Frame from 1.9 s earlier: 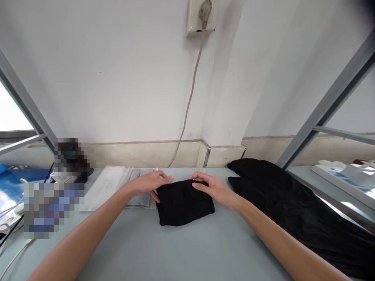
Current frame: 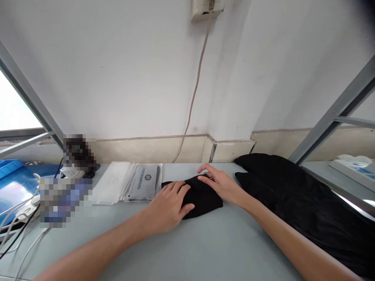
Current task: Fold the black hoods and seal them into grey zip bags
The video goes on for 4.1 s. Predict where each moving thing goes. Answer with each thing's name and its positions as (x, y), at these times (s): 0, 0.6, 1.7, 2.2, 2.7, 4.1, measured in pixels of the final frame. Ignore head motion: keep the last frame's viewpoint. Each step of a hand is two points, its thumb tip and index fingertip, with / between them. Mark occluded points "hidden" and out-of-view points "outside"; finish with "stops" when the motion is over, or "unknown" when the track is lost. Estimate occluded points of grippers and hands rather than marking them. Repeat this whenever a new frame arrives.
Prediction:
black hood: (196, 197) (192, 200) (189, 191) (213, 204) (215, 204) (194, 214)
grey ROCKBROS zip bag: (114, 182) (114, 182) (114, 182) (114, 185) (117, 180) (158, 180)
left hand: (193, 204)/(193, 190) (193, 214)/(189, 191) (178, 191)/(178, 180) (127, 178)/(121, 179) (133, 166)/(133, 169) (173, 186)/(172, 191)
right hand: (199, 176)/(200, 176) (191, 191)/(185, 181) (189, 193)/(188, 177) (202, 198)/(200, 179) (200, 189)/(203, 188) (178, 186)/(187, 199)

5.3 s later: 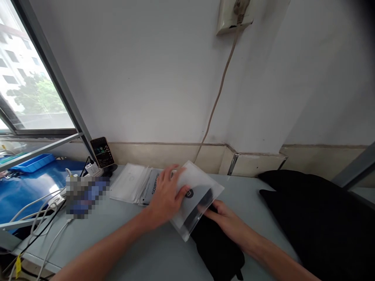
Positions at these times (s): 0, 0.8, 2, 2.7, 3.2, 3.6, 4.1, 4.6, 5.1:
black hood: (216, 237) (204, 207) (212, 192) (206, 202) (207, 208) (206, 218) (202, 218) (203, 235) (205, 207)
grey ROCKBROS zip bag: (193, 199) (176, 188) (190, 196) (191, 208) (195, 213) (198, 232) (192, 235) (197, 239) (203, 206)
left hand: (188, 186)/(187, 172) (181, 185)/(178, 184) (186, 183)/(188, 189) (182, 178)/(184, 186) (190, 186)/(191, 190) (185, 187)/(186, 185) (188, 192)/(184, 203) (197, 197)/(197, 201) (198, 200)/(197, 191)
right hand: (196, 202)/(190, 206) (200, 196)/(199, 196) (216, 186)/(218, 185) (204, 196)/(198, 190) (205, 192)/(202, 186) (201, 202)/(199, 197) (201, 193)/(198, 199) (194, 229)/(192, 224) (207, 188)/(201, 191)

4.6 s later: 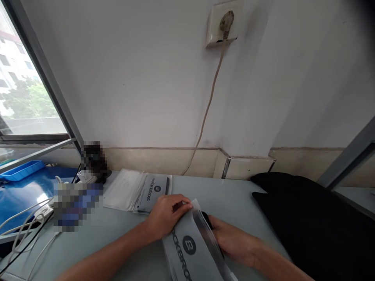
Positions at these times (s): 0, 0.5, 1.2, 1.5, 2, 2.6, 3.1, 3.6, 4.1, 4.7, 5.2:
black hood: (198, 243) (200, 213) (203, 216) (199, 208) (196, 220) (195, 222) (192, 220) (186, 215) (177, 198) (197, 220) (199, 223)
grey ROCKBROS zip bag: (192, 247) (197, 212) (201, 216) (195, 207) (195, 219) (197, 222) (196, 220) (189, 215) (178, 195) (197, 218) (199, 220)
left hand: (191, 203)/(192, 207) (193, 206)/(192, 196) (196, 213)/(194, 198) (189, 201)/(183, 186) (192, 207)/(192, 195) (187, 202)/(192, 202) (194, 207)/(190, 197) (187, 196)/(184, 194) (176, 185)/(172, 182) (185, 202)/(183, 195) (182, 197)/(182, 191)
right hand: (189, 237)/(187, 232) (201, 194)/(196, 196) (200, 200)/(193, 195) (202, 193)/(198, 196) (198, 218)/(189, 208) (196, 207)/(188, 197) (195, 211)/(188, 199) (196, 223)/(184, 190) (197, 207)/(193, 202) (207, 192)/(205, 183) (208, 190)/(208, 197)

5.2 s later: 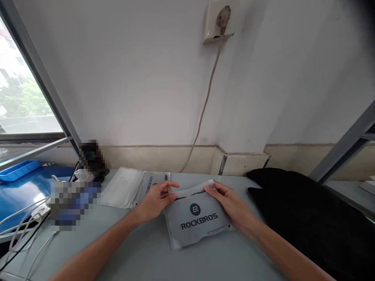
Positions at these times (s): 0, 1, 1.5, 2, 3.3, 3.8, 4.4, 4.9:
black hood: (196, 218) (201, 251) (204, 254) (205, 217) (150, 189) hidden hidden hidden
grey ROCKBROS zip bag: (196, 215) (197, 251) (200, 255) (205, 214) (151, 189) stops
left hand: (179, 193)/(180, 188) (190, 206)/(184, 216) (192, 207)/(186, 216) (180, 198)/(172, 206) (147, 179)/(142, 169) (150, 183)/(153, 173) (162, 186)/(161, 174) (160, 185)/(161, 176)
right hand: (204, 186)/(205, 193) (191, 201)/(195, 206) (188, 212)/(196, 221) (214, 180)/(218, 187) (190, 205)/(188, 209) (188, 208)/(187, 212) (187, 209)/(188, 216) (187, 209)/(189, 218)

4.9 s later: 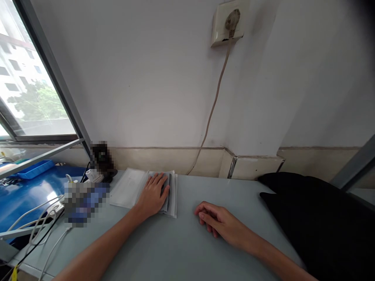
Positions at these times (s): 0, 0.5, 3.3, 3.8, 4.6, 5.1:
black hood: (321, 225) (321, 225) (349, 240) (361, 244) (289, 245) (222, 214)
left hand: (168, 186)/(168, 177) (168, 185)/(169, 182) (176, 194)/(180, 187) (177, 195)/(181, 187) (209, 185)/(212, 201) (210, 212)/(210, 205)
right hand: (196, 211)/(198, 220) (281, 167)/(278, 167) (314, 166)/(307, 167) (314, 166)/(306, 166) (228, 166)/(222, 171) (230, 185)/(235, 180)

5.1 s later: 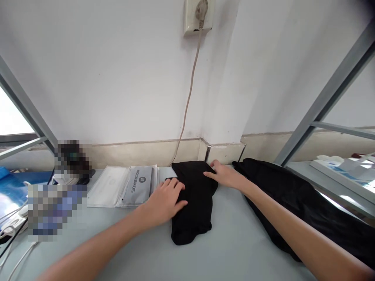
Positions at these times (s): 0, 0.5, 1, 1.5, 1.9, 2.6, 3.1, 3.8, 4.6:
black hood: (193, 199) (187, 196) (187, 195) (195, 197) (202, 226) (199, 226) (196, 198) (201, 207) (189, 202)
left hand: (186, 199)/(187, 192) (198, 240)/(189, 205) (177, 202)/(180, 207) (163, 227)/(177, 219) (182, 213)/(189, 202) (177, 183)/(174, 177) (175, 168)/(176, 168) (188, 206)/(186, 196) (172, 171)/(172, 173)
right hand: (205, 173)/(209, 167) (201, 208)/(203, 199) (203, 207)/(203, 211) unknown

